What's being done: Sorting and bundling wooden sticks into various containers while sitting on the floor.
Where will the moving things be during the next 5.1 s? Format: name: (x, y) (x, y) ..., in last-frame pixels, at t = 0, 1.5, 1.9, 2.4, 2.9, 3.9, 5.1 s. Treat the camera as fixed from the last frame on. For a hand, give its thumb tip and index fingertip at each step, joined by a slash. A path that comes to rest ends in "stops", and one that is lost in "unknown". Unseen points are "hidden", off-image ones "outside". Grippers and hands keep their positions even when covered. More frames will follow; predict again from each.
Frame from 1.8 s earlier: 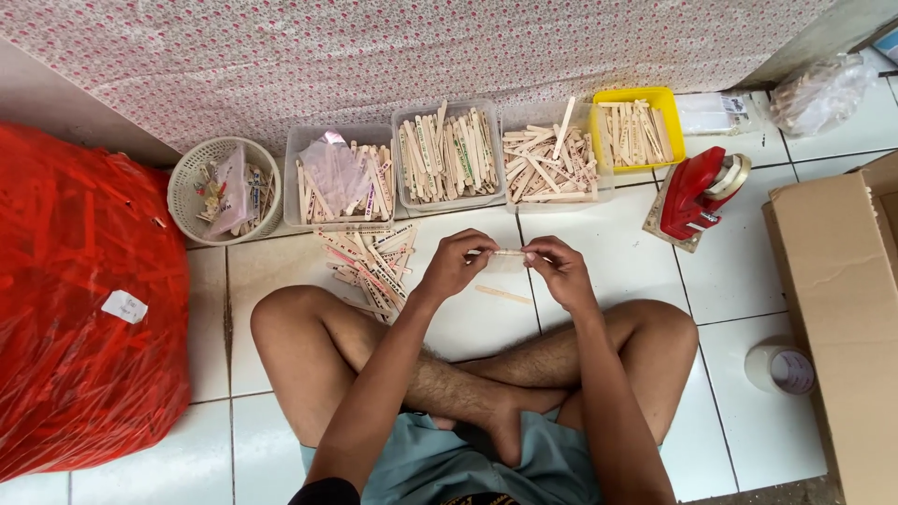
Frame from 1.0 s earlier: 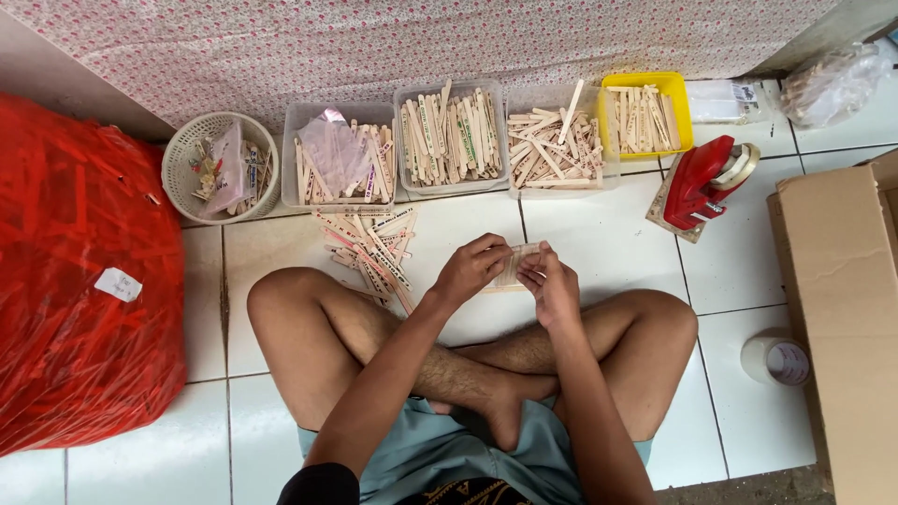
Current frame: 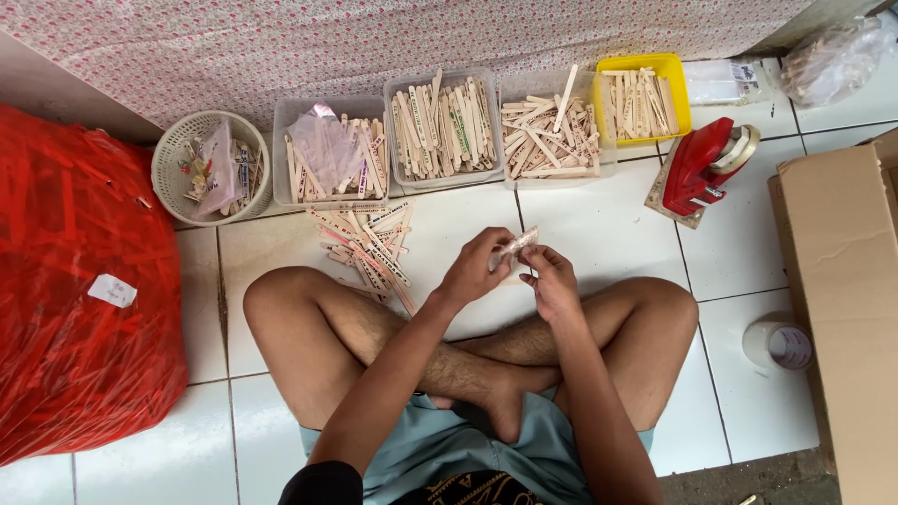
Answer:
plastic-wrapped pack of wooden sticks: (515, 248) (518, 271) outside hidden hidden hidden hidden
bunch of red-printed wooden sticks: (365, 247) (365, 247) (365, 247) (365, 247) (365, 247) (344, 229) (389, 259)
left hand: (508, 256)/(512, 237) (519, 276)/(518, 242) (487, 257)/(497, 244) (496, 267)/(503, 252) (242, 172)/(220, 154) (317, 264)/(311, 273) (351, 242)/(332, 230)
right hand: (523, 250)/(526, 253) (526, 289)/(531, 288) outside outside (599, 260)/(600, 236) (315, 292)/(350, 230) (404, 280)/(401, 258)

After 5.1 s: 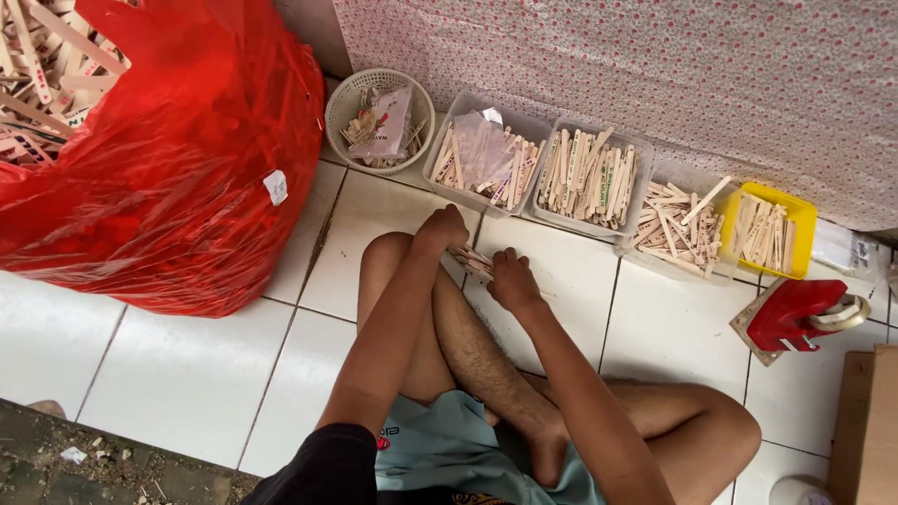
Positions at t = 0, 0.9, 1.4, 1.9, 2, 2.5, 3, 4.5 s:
bunch of red-printed wooden sticks: (474, 261) (552, 295) (552, 300) (548, 305) (548, 306) (545, 310) (532, 318) hidden
left hand: (462, 233)/(446, 217) (572, 323)/(578, 290) (577, 306)/(579, 305) (592, 306)/(592, 287) (584, 311)/(572, 297) (462, 276)/(482, 269) (502, 274)/(499, 278) (508, 262)/(504, 228)
right hand: (494, 283)/(498, 264) (529, 296)/(542, 293) (536, 298)/(538, 306) (522, 299)/(528, 305) (519, 298)/(525, 304) (544, 324)/(557, 321) (541, 331)/(553, 322) (478, 322)/(492, 302)

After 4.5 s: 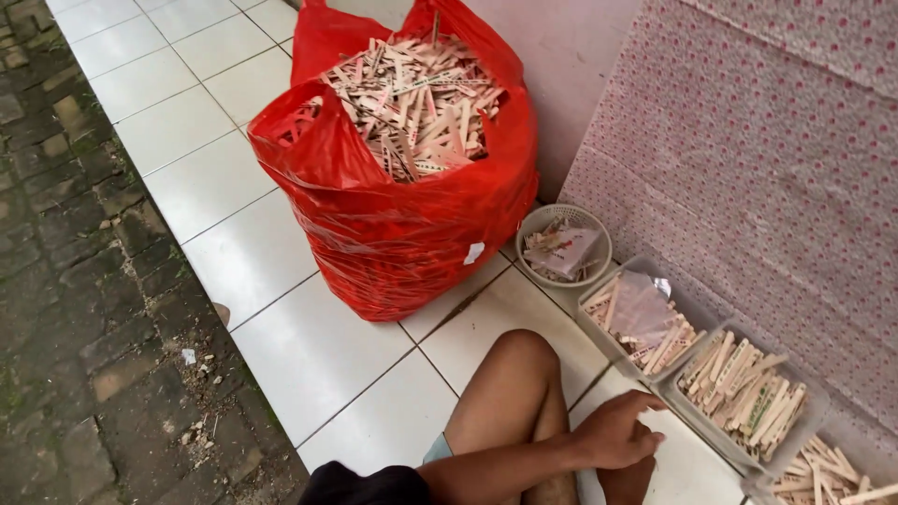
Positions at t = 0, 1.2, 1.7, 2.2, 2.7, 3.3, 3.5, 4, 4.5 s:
large handful of mixed wooden sticks: hidden (370, 167) (381, 130) (409, 39) outside (645, 98) (709, 325) (611, 452) outside
left hand: (650, 440)/(656, 408) (338, 408)/(321, 391) (365, 447)/(358, 438) (361, 448)/(357, 437) (357, 440)/(350, 438) (335, 425)/(325, 412) (353, 402)/(340, 390) (530, 389)/(533, 365) (650, 479)/(650, 450)
right hand: (556, 487)/(579, 476) (361, 223)/(359, 167) (385, 183)/(391, 126) (397, 111)/(424, 39) (372, 30)/outside (590, 164)/(696, 91) (651, 366)/(745, 346) (616, 499)/(624, 468) outside

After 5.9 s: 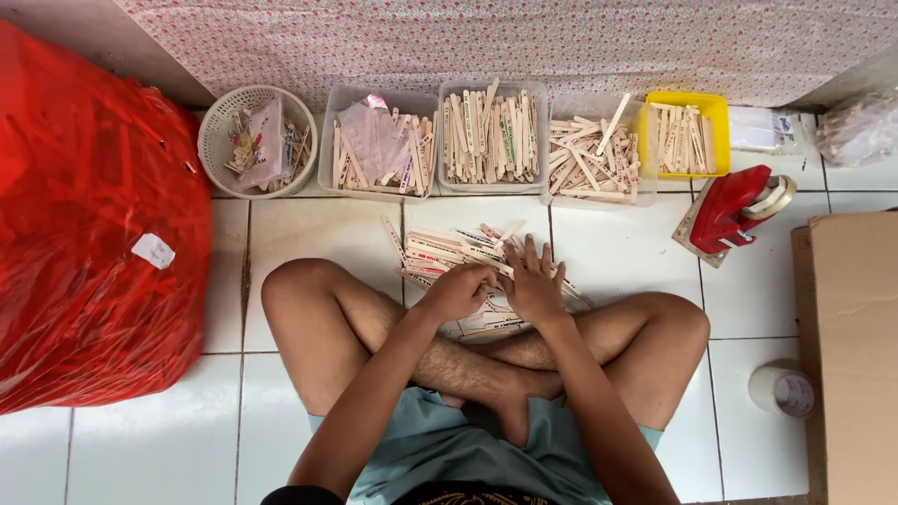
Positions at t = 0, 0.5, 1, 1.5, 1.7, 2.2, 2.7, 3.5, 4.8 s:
large handful of mixed wooden sticks: (488, 267) (497, 278) (486, 270) (503, 273) (503, 280) (495, 269) (504, 252) (496, 255) (538, 235)
left hand: (481, 287)/(489, 286) (499, 245)/(509, 230) (478, 256)/(488, 220) (485, 275)/(497, 262) (489, 278)/(506, 267) (475, 239)/(470, 219) (480, 271)/(492, 205) (513, 261)/(508, 261) (431, 251)/(427, 267)
right hand: (502, 276)/(512, 246) (511, 284)/(509, 261) (490, 310)/(511, 241) (511, 299)/(526, 241) (503, 311)/(510, 250) (512, 303)/(519, 274) (489, 280)/(494, 269) (477, 258)/(480, 248) (554, 258)/(564, 240)

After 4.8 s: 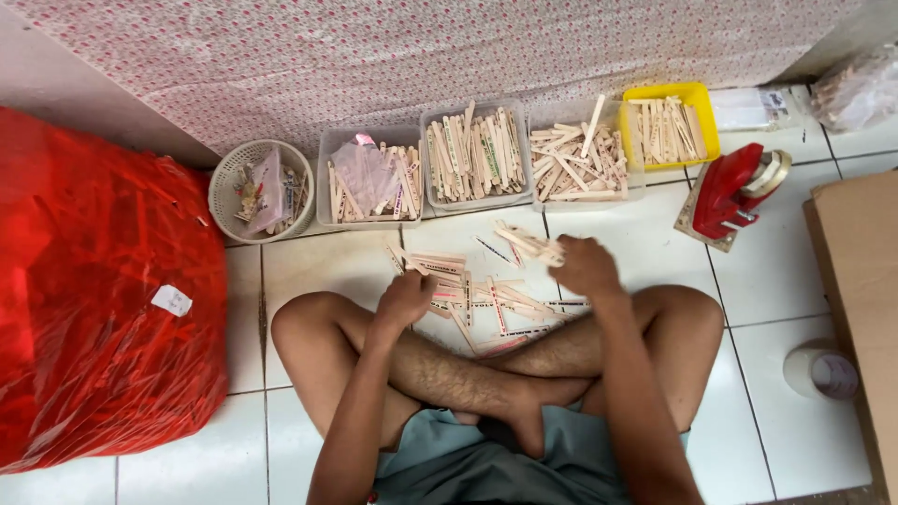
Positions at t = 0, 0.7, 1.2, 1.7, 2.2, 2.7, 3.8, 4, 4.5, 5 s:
large handful of mixed wooden sticks: (533, 247) (468, 239) (497, 240) (582, 242) (546, 243) (526, 246) (513, 262) (511, 261) (491, 273) (523, 263)
left hand: (427, 275)/(425, 291) (465, 300)/(475, 297) (486, 321)/(496, 300) (527, 319)/(529, 312) (464, 296)/(469, 288) (418, 256)/(389, 224) (532, 262)/(523, 266) (522, 243)/(524, 250) (449, 204)/(474, 221) (381, 213)/(406, 229)
right hand: (551, 267)/(560, 249) (480, 260)/(488, 245) (473, 250)/(484, 248) (549, 240)/(563, 247) (515, 241)/(533, 242) (502, 250)/(513, 248) (486, 275)/(492, 262) (487, 282)/(489, 279) (492, 302)/(496, 297) (517, 288)/(518, 282)

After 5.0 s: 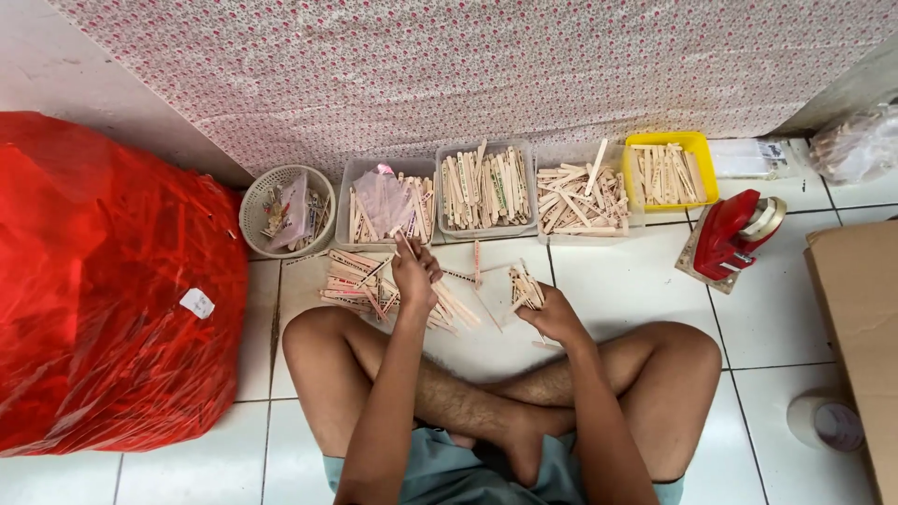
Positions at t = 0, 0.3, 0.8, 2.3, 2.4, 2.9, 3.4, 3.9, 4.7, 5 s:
large handful of mixed wooden sticks: (526, 289) (515, 288) (484, 300) (555, 267) (561, 267) (546, 274) (543, 281) (543, 292) (544, 327) (539, 327)
left hand: (395, 235)/(417, 251) (429, 251)/(453, 269) (460, 257)/(476, 280) (519, 340)/(521, 333) (518, 342)/(521, 337) (512, 315)/(514, 307) (478, 292)/(477, 289) (473, 284)/(464, 267) (464, 335)/(475, 317) (475, 324)/(476, 316)
right hand: (520, 313)/(521, 307) (487, 318)/(495, 301) (474, 330)/(475, 323) (535, 263)/(550, 261) (537, 264)/(553, 260) (523, 272)/(535, 268) (521, 280)/(531, 278) (546, 307)/(551, 289) (556, 350)/(550, 317) (554, 347)/(553, 324)

